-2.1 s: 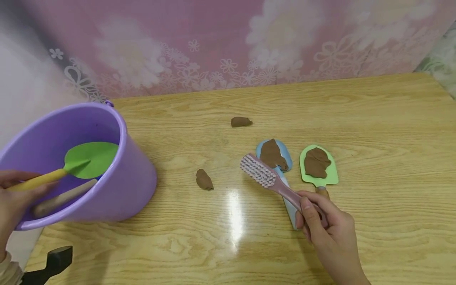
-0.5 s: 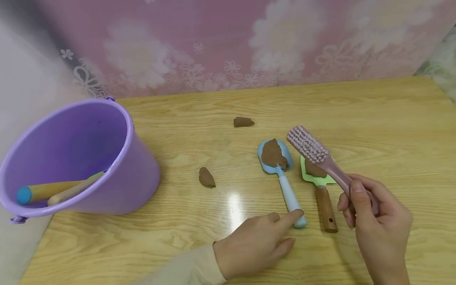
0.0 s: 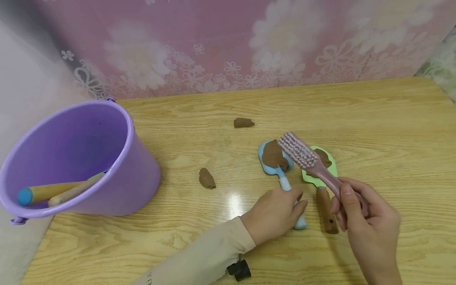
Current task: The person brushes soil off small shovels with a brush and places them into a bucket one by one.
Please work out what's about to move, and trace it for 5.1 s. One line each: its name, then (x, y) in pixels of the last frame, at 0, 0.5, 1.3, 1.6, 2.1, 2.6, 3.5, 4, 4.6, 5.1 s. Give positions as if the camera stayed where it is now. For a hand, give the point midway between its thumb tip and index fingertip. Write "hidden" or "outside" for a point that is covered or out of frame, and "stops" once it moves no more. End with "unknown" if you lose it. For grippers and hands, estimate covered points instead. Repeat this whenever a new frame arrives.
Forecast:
mauve scrub brush: (317, 168) (319, 163) (290, 164) (283, 178) (276, 198) (278, 193) (282, 186) (287, 184) (279, 191) (288, 182)
light blue shovel: (284, 180) (275, 172) (237, 194) (237, 194) (235, 200) (233, 197) (233, 196) (236, 197) (238, 199) (240, 199)
brown clay soil lump: (274, 155) (272, 148) (238, 165) (238, 167) (242, 166) (241, 166) (239, 166) (242, 168) (247, 163) (245, 170)
left hand: (306, 203) (290, 190) (253, 219) (252, 221) (249, 225) (248, 224) (249, 222) (250, 223) stops
right hand: (343, 187) (341, 184) (311, 179) (310, 188) (308, 200) (312, 199) (312, 196) (315, 196) (310, 201) (316, 197)

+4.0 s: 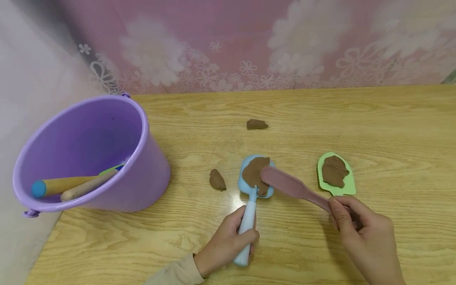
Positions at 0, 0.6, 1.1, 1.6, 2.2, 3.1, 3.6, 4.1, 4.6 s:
mauve scrub brush: (301, 191) (293, 198) (303, 189) (296, 197) (290, 199) (292, 197) (301, 188) (296, 194) (293, 196)
brown clay soil lump: (255, 172) (260, 167) (258, 173) (265, 167) (264, 168) (267, 167) (258, 172) (266, 165) (264, 166)
right hand: (332, 206) (327, 211) (334, 207) (329, 208) (324, 210) (324, 208) (332, 205) (329, 205) (328, 209)

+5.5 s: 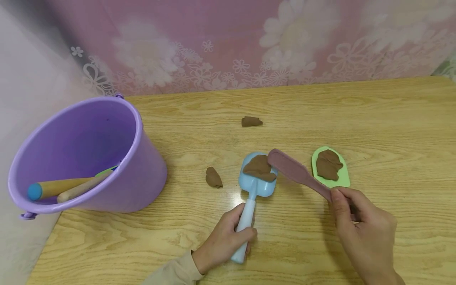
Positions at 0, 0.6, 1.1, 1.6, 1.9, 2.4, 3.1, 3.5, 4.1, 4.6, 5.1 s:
mauve scrub brush: (305, 177) (296, 182) (290, 188) (290, 188) (299, 181) (292, 188) (295, 185) (297, 184) (301, 181) (298, 181) (294, 183)
right hand: (335, 194) (326, 197) (321, 201) (324, 200) (329, 197) (323, 199) (327, 196) (331, 197) (335, 195) (332, 195) (326, 198)

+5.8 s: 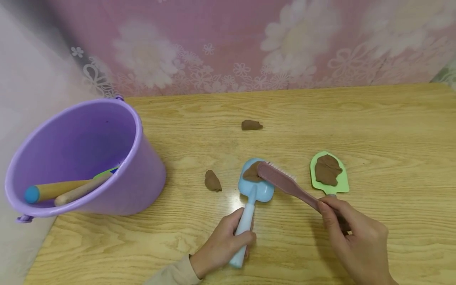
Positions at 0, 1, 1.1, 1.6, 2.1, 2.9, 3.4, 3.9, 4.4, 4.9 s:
mauve scrub brush: (294, 188) (296, 183) (293, 186) (293, 186) (291, 187) (298, 185) (294, 187) (295, 186) (286, 190) (283, 191)
right hand: (324, 204) (319, 205) (317, 205) (318, 204) (318, 206) (320, 204) (316, 207) (317, 208) (313, 209) (311, 211)

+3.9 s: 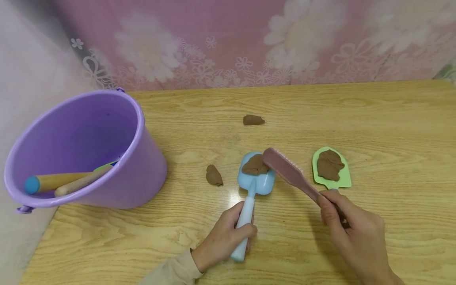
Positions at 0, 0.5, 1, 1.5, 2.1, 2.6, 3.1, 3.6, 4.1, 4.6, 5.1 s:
mauve scrub brush: (299, 180) (289, 185) (286, 185) (286, 188) (282, 193) (297, 181) (305, 177) (304, 177) (307, 171) (290, 187) (305, 174)
brown clay soil lump: (255, 165) (251, 166) (262, 160) (269, 163) (263, 163) (270, 150) (276, 150) stops
right hand: (321, 203) (316, 204) (314, 206) (313, 205) (312, 208) (322, 200) (327, 195) (326, 194) (331, 188) (314, 205) (326, 199)

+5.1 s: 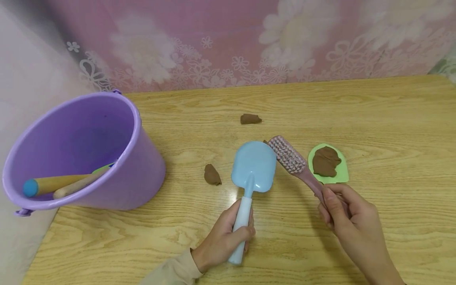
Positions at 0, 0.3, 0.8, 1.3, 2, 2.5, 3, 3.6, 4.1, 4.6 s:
mauve scrub brush: (302, 171) (286, 193) (281, 195) (287, 195) (274, 203) (286, 189) (291, 180) (306, 172) (325, 174) (331, 178)
light blue shovel: (247, 196) (250, 198) (246, 194) (252, 198) (252, 198) (246, 192) (240, 188) (243, 187) hidden hidden
left hand: (257, 225) (258, 227) (257, 221) (260, 226) (260, 227) (256, 220) (252, 214) (253, 212) unknown
right hand: (324, 196) (310, 205) (309, 205) (311, 205) (304, 213) (313, 205) (317, 202) (336, 195) (355, 194) (360, 198)

